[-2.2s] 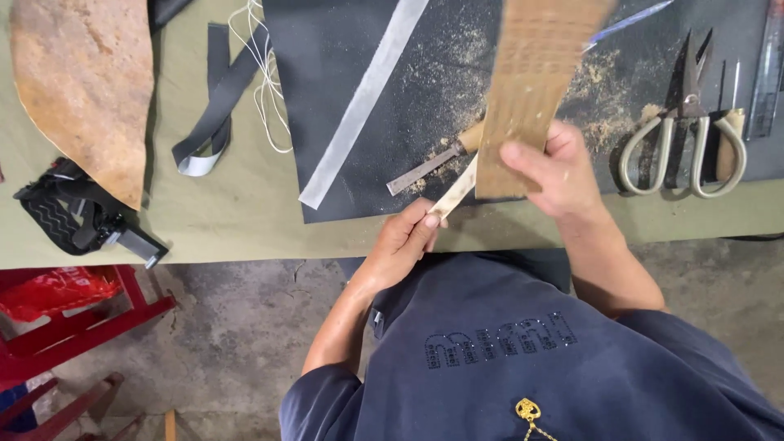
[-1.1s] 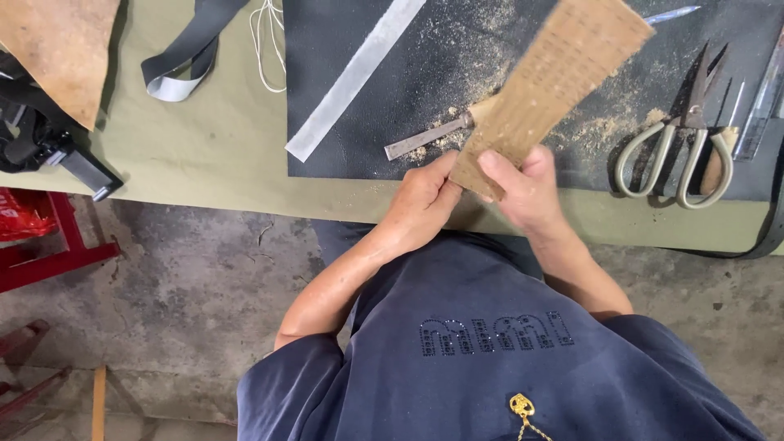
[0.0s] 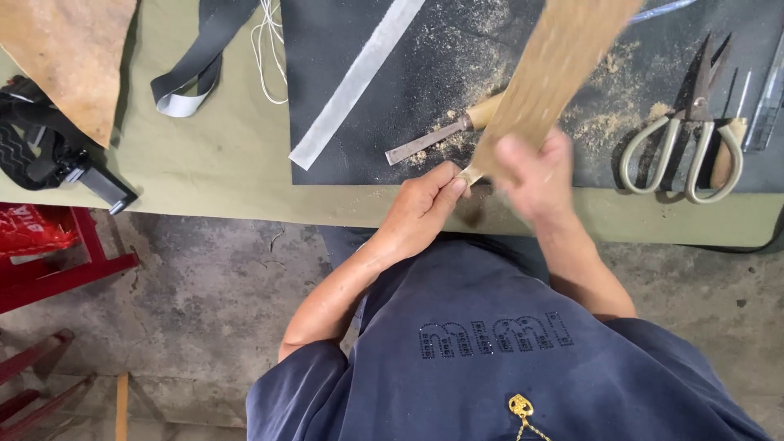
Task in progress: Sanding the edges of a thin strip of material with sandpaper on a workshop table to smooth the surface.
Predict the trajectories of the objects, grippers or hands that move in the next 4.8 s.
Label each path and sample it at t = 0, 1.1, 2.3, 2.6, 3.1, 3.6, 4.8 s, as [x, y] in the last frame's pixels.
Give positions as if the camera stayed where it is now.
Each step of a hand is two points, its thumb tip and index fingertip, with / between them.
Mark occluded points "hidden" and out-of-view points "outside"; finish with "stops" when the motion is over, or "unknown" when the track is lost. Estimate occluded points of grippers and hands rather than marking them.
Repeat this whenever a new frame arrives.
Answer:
brown sandpaper sheet: [551, 71] [526, 77] [602, 67] [539, 81] [636, 56] [712, 78] [694, 49]
thin cream leather strip: [472, 175] [469, 165] [489, 170] [469, 173] [485, 162] [455, 138] [489, 137]
left hand: [458, 181]/[462, 198] [461, 173]/[463, 190] [456, 190]/[459, 207] [459, 180]/[462, 198] [445, 181]/[446, 195] [420, 168]/[423, 188] [434, 188]/[447, 205]
right hand: [492, 140]/[502, 128] [477, 143]/[514, 139] [557, 105]/[562, 107] [493, 145]/[501, 135] [586, 96]/[607, 107] [676, 88]/[669, 88] [660, 59]/[649, 61]

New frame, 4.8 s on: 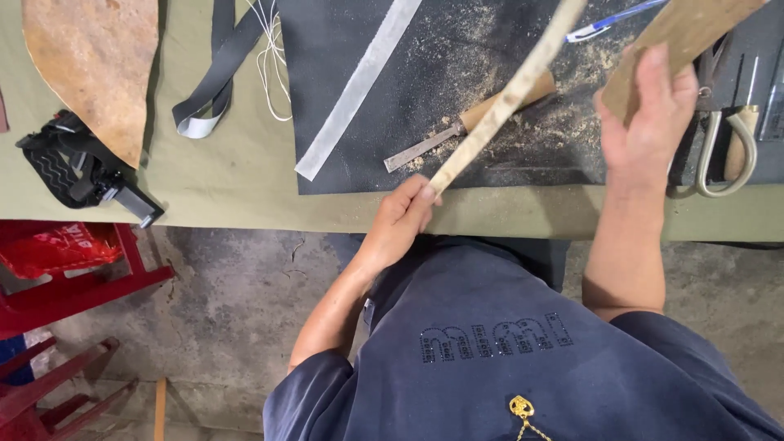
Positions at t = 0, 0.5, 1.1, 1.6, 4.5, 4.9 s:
brown sandpaper sheet: [676, 37] [565, 64] [562, 87] [518, 99] [547, 97] [547, 97]
thin cream leather strip: [478, 138] [475, 175] [483, 155] [478, 175] [454, 130] [455, 134]
left hand: [426, 190]/[441, 206] [441, 198]/[451, 215] [459, 181]/[468, 198] [465, 193]/[461, 215] [443, 151]/[451, 152] [445, 153]/[452, 153]
right hand: [642, 50]/[633, 52] [522, 108]/[530, 99] [529, 130]/[536, 107] [502, 140]/[501, 133] [674, 56]/[686, 30] [686, 96]/[691, 76]

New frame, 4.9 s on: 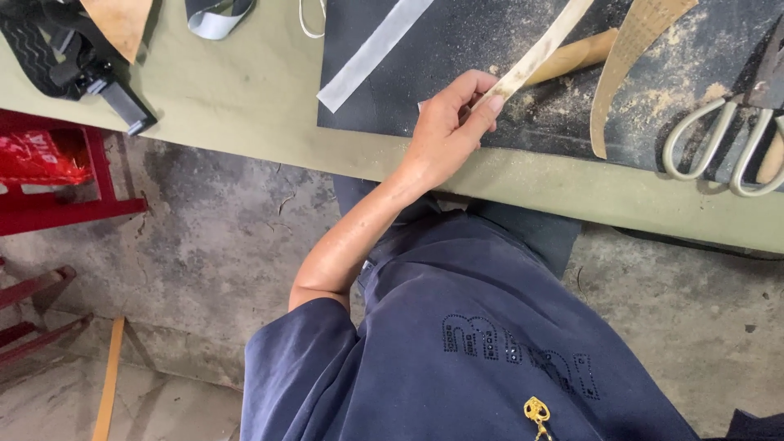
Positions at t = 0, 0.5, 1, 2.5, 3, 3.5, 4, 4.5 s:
brown sandpaper sheet: [622, 51] [622, 51] [622, 51] [604, 76] [574, 57] [580, 52] [567, 49] [559, 44]
thin cream leather strip: [512, 81] [517, 85] [517, 73] [540, 58] [531, 71] [442, 95] [441, 87] [442, 88]
left hand: [497, 100]/[503, 102] [502, 104]/[505, 109] [495, 95]/[508, 94] [519, 81]/[533, 48] [517, 75]/[523, 71] [519, 79]/[525, 61] [526, 75]/[531, 42] [523, 79]/[521, 43]

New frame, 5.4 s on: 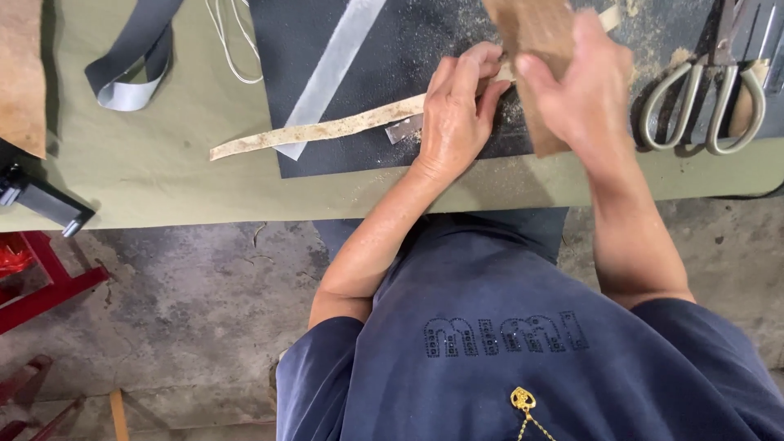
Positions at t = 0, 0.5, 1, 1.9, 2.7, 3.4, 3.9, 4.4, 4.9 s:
right hand: [525, 56]/[567, 58] [521, 43]/outside [531, 58]/[575, 61] [525, 53]/[565, 53] [530, 59]/[561, 27] [521, 52]/[541, 41] [523, 64]/[560, 24] [533, 70]/[572, 39] [521, 61]/[557, 21]

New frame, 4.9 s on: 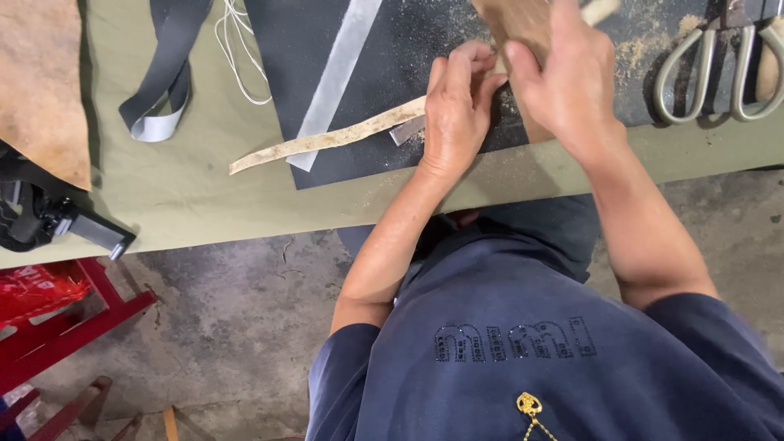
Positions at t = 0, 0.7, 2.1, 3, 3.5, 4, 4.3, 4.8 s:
brown sandpaper sheet: [521, 34] [598, 60] [521, 30] [536, 53] [599, 68] [541, 51] [539, 43] [626, 34]
right hand: [517, 46]/[548, 1] [579, 66]/[602, 40] [515, 41]/[548, 15] [526, 59]/[572, 62] [582, 72]/[608, 63] [533, 55]/[566, 64] [532, 51]/[571, 47] [618, 30]/[640, 28]

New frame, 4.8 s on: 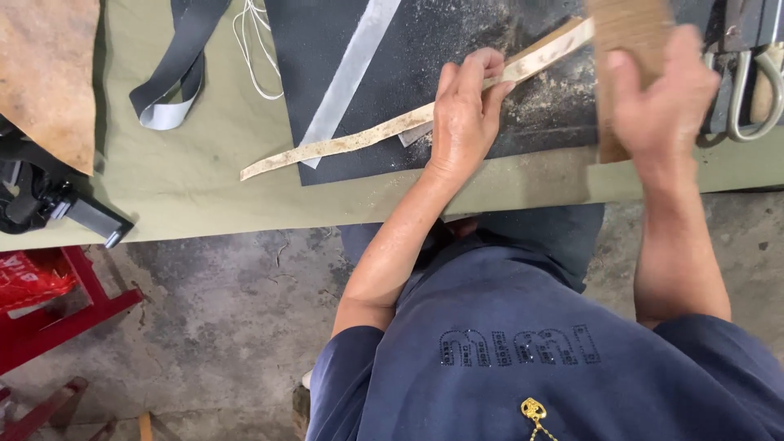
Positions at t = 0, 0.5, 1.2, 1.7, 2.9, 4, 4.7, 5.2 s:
brown sandpaper sheet: [630, 51] [588, 49] [585, 57] [576, 53] [576, 56] [566, 53] [575, 46] [588, 53]
left hand: [504, 83]/[501, 64] [506, 78]/[501, 63] [519, 71]/[532, 50] [521, 67]/[525, 65] [516, 66]/[524, 67] [511, 66]/[520, 72] [513, 71]/[516, 73] [515, 75]/[516, 72]
right hand: [622, 48]/[643, 47] [573, 40]/[609, 60] [572, 54]/[584, 57] [563, 53]/[579, 44] [562, 57]/[577, 59] [555, 47]/[567, 43] [574, 23]/[583, 18] [579, 45]/[587, 30]

